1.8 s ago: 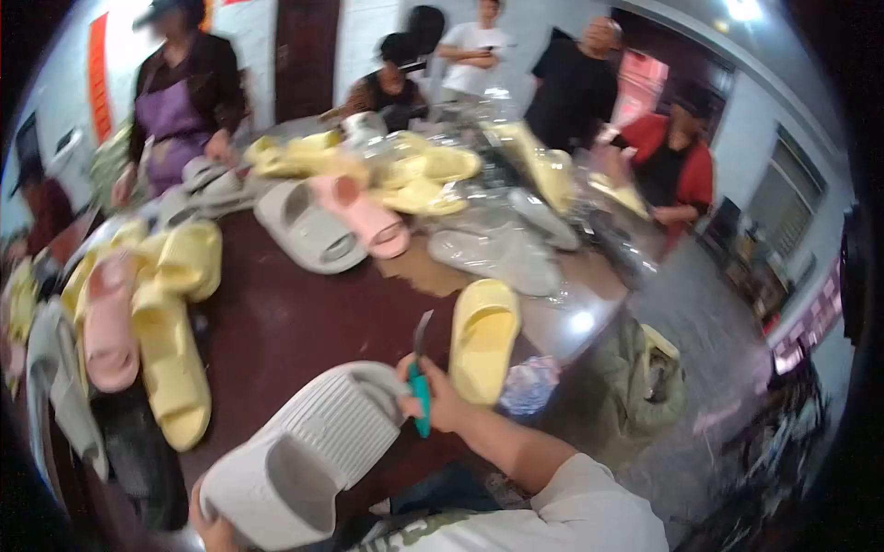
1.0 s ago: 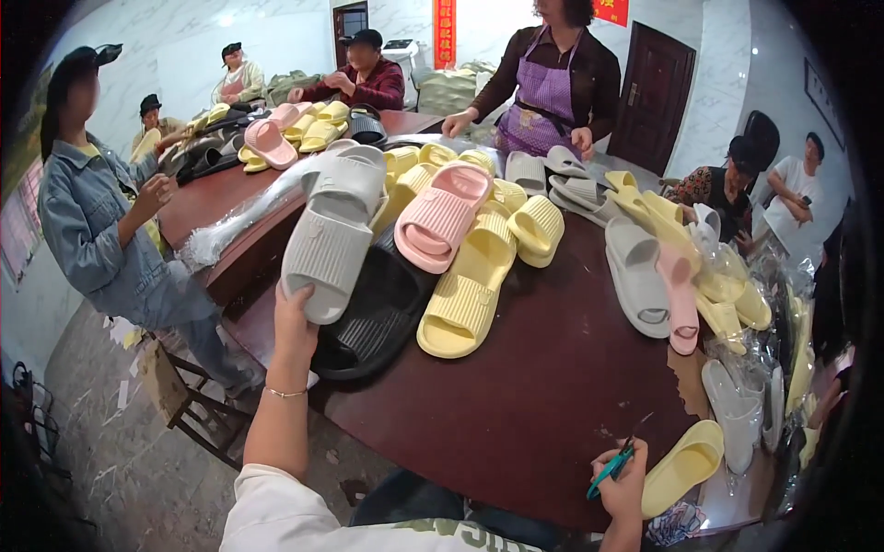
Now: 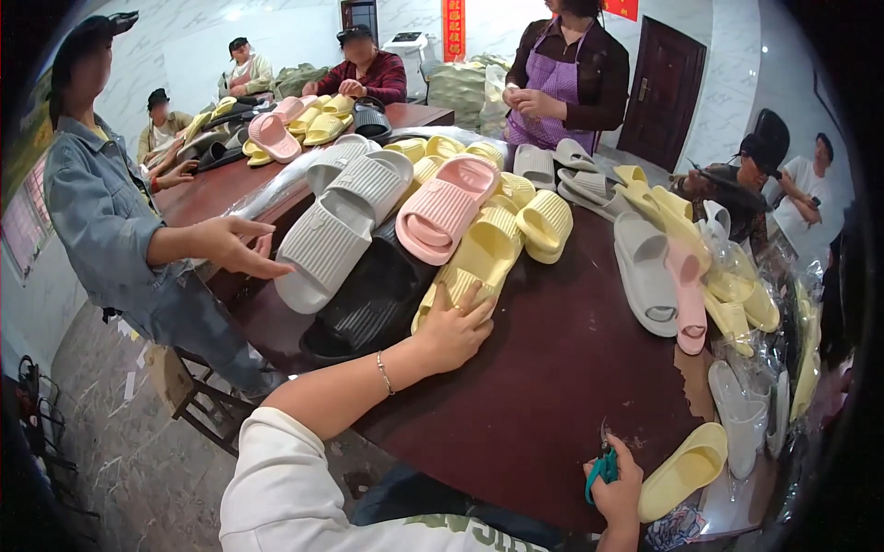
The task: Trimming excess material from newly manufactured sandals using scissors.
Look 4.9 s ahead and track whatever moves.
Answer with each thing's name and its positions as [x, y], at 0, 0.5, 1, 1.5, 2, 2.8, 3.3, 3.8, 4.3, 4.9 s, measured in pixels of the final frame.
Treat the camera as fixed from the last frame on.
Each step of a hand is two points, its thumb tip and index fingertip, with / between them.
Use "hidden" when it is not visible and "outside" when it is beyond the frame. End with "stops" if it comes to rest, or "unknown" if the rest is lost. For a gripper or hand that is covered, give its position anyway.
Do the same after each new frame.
teal-handled scissors: [604, 465] [600, 465] [594, 453] [594, 446] [623, 452] [607, 441] [576, 450] [658, 448] [668, 522] [744, 497]
grey ribbed sandal: [649, 290] [649, 290] [649, 290] [650, 297] [580, 298] hidden hidden hidden hidden hidden
grey ribbed sandal: [641, 251] [641, 251] [641, 251] [657, 260] hidden hidden hidden hidden hidden hidden
small blue-edged sticker: hidden hidden hidden hidden [638, 320] hidden hidden [631, 435] hidden hidden
left hand: [478, 343]/[487, 323] [463, 347]/[472, 331] [576, 363]/[599, 329] [638, 316]/[647, 264] [530, 278]/[543, 267] unknown
right hand: [585, 469]/[608, 438] [586, 471]/[608, 447] [581, 470]/[609, 436] [582, 461]/[613, 437] [603, 455]/[639, 434] [598, 445]/[628, 424] [586, 457]/[598, 437] [634, 446]/[668, 429] [674, 537]/[689, 520] [728, 472]/[746, 462]

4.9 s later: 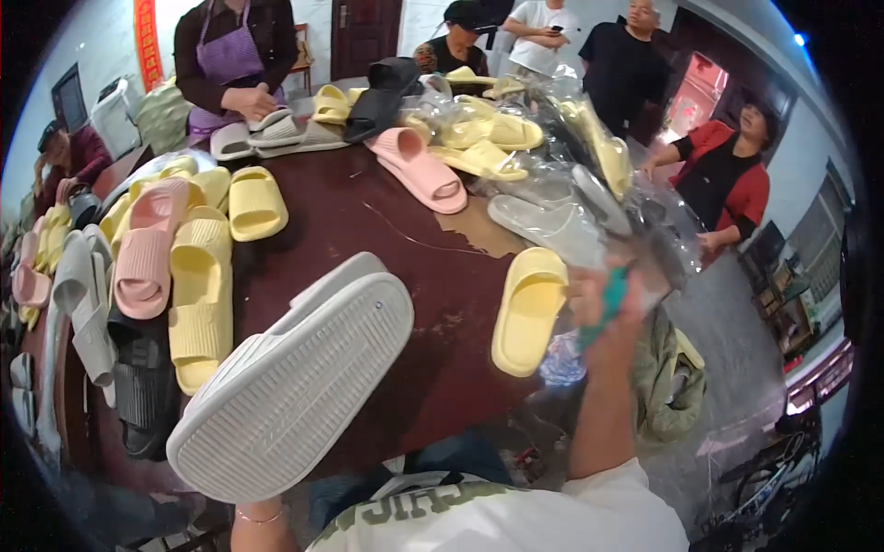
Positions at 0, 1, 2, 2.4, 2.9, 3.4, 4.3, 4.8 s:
teal-handled scissors: [610, 297] [564, 326] [483, 312] [453, 351] [420, 392] [434, 395] [412, 400] [592, 351]
grey ribbed sandal: hidden [262, 337] [290, 322] stops
grey ribbed sandal: hidden [446, 249] [395, 385] [380, 321] [398, 337] [419, 324] [386, 335] [391, 344]
small blue-edged sticker: hidden [384, 207] [312, 448] [346, 423] [395, 384] hidden hidden hidden
right hand: [567, 290]/[582, 268] [556, 299]/[562, 294] [457, 319]/[469, 295] [423, 361]/[445, 332] [400, 399]/[416, 370] [418, 403]/[434, 368] [401, 406]/[415, 372] [584, 364]/[596, 334]

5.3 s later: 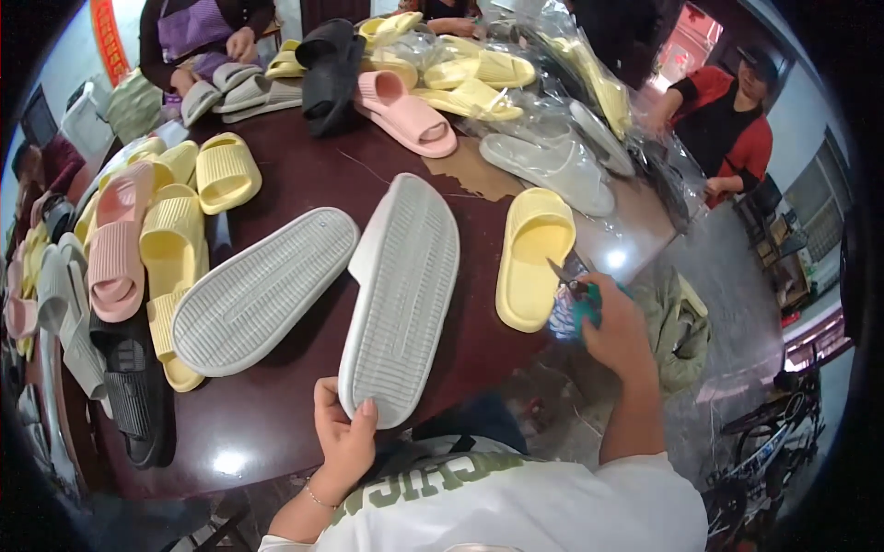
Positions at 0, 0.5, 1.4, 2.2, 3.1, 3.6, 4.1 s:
teal-handled scissors: [580, 295] [537, 290] [529, 286] [457, 310] [484, 318] [447, 297] [413, 323]
grey ribbed sandal: [262, 293] [262, 293] [232, 341] [271, 395] [314, 423] [161, 376] [82, 363]
grey ribbed sandal: [401, 299] [391, 362] [403, 354] [362, 348] [380, 357] [154, 275] [75, 301]
left hand: [366, 398]/[350, 386] [301, 438]/[293, 425] [165, 438]/[151, 429] [210, 450]/[200, 435] [218, 451]/[231, 414] [141, 446]/[122, 403] [82, 410]/[83, 398]
right hand: [591, 317]/[592, 282] [514, 303]/[514, 275] [495, 301]/[504, 274] [428, 328]/[436, 297] [446, 322]/[439, 277] [430, 290]/[424, 276] [392, 342]/[390, 310]

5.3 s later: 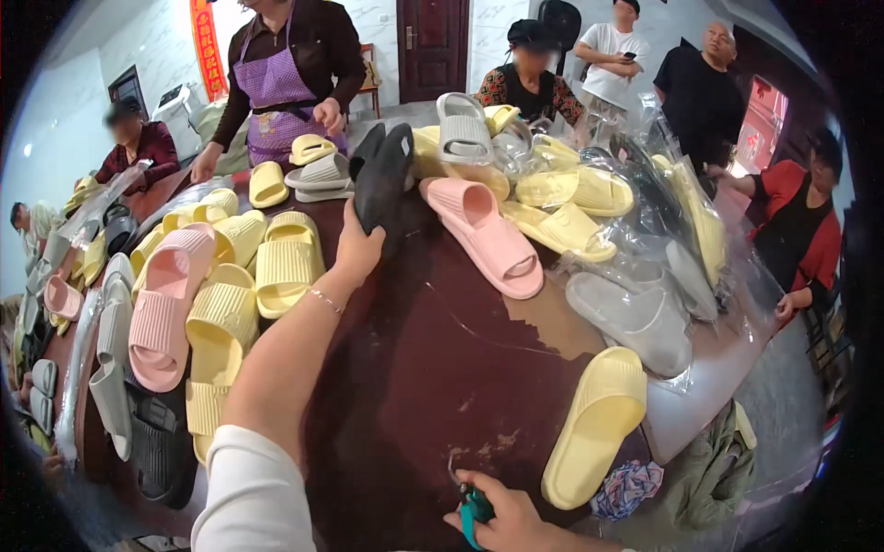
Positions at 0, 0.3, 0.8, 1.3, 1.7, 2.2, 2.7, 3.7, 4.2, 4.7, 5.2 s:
teal-handled scissors: [471, 504] [487, 491] [504, 459] [516, 457] [523, 443] [522, 443] [513, 445] [536, 449] [539, 446] [550, 473] [683, 480]
black ribbed sandal: [387, 186] [370, 305] [396, 520] [419, 528] [425, 529] [410, 527] [408, 530] [403, 533] [382, 534] [365, 543] [327, 462]
black ribbed sandal: [366, 155] [370, 213] [405, 462] [422, 476] [420, 470] [411, 466] [403, 471] [402, 465] [394, 462] [387, 477] [348, 393]
small blue-edged sticker: [406, 144] [415, 227] [469, 449] hidden hidden hidden hidden hidden [492, 450] [490, 474] hidden
left hand: [383, 236]/[357, 198] [332, 365]/[328, 326] outside/[312, 520] outside/[355, 547] outside/[387, 551] outside/[383, 546] outside/[386, 549] outside/[353, 537] outside/[332, 517] outside/[309, 517] [279, 535]/[246, 488]
right hand: [448, 515]/[464, 472] [462, 499]/[479, 461] [468, 463]/[505, 433] [485, 459]/[519, 430] [510, 456]/[534, 415] [507, 453]/[527, 419] [504, 457]/[520, 422] [496, 453]/[528, 414] [499, 457]/[531, 415] [509, 484]/[546, 438] [671, 477]/[697, 451]

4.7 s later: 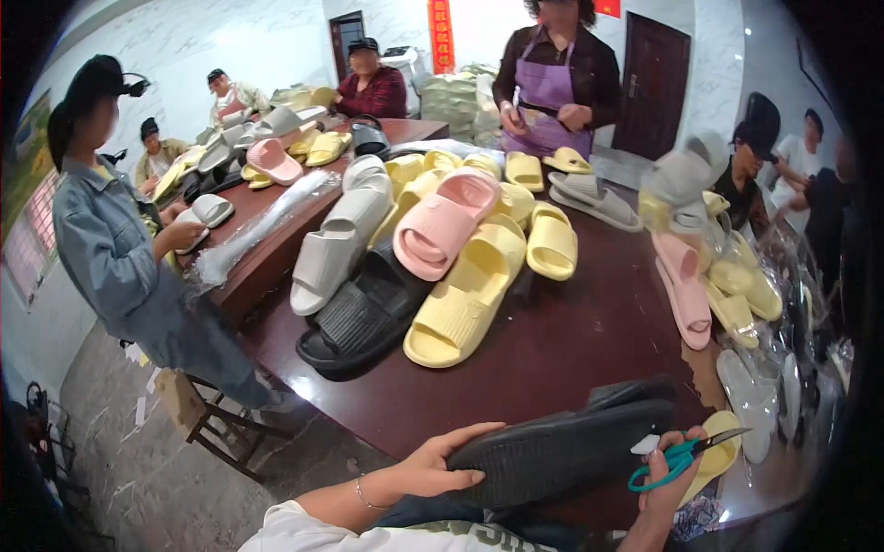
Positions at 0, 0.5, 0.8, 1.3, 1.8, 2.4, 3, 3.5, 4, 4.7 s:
teal-handled scissors: [682, 455] [743, 506] [704, 499] [695, 491] [643, 436] [606, 475] [627, 435] [609, 427] [728, 490] [701, 501]
black ribbed sandal: [564, 453] [538, 394] [544, 415] [530, 401] [514, 409] [530, 399] stops
black ribbed sandal: [628, 393] [618, 329] [620, 395] [613, 395] [600, 422] [574, 467] [612, 446] [591, 445] [605, 435] [633, 482]
small blue-edged sticker: hidden hidden hidden hidden hidden hidden [596, 397] [608, 398] [709, 465] hidden
left hand: [484, 476]/[507, 427] [462, 434]/[464, 383] [451, 437]/[466, 416] [445, 416]/[456, 405] [506, 452]/[529, 409] [545, 453]/[564, 405] [547, 446]/[554, 401] [555, 453]/[557, 409] [540, 435]/[544, 398] [556, 452]/[566, 437]
right hand: [655, 454]/[690, 429] [735, 503]/[760, 483] [694, 516]/[714, 496] [681, 483]/[709, 462] [618, 437]/[653, 410] [585, 480]/[596, 459] [596, 426]/[635, 408] [599, 429]/[626, 401] [708, 476]/[737, 458] [695, 516]/[712, 499]

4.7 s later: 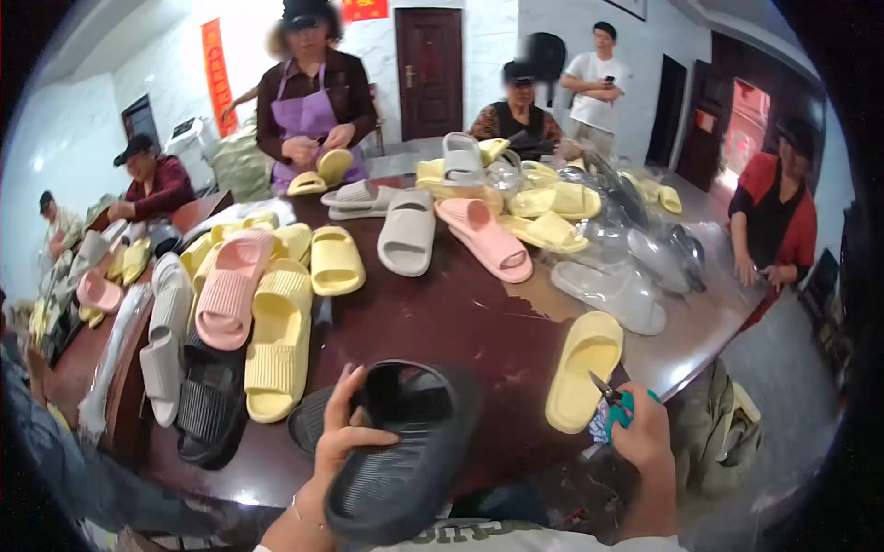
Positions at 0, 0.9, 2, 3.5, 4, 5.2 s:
teal-handled scissors: [615, 400] [571, 362] [524, 386] [443, 462] [494, 435] [532, 424]
black ribbed sandal: [315, 418] [361, 411] [326, 420] [171, 339] stops
black ribbed sandal: [403, 448] [453, 383] [418, 381] [173, 295] stops
left hand: [397, 441]/[390, 425] [358, 463]/[324, 395] [282, 418]/[282, 399] outside/[511, 551] [515, 527]/[525, 525] [389, 265]/[384, 262]
right hand: [621, 414]/[626, 392] [552, 367]/[568, 334] [507, 371]/[510, 352] [426, 488]/[407, 461] [470, 460]/[463, 429] [512, 431]/[512, 405]

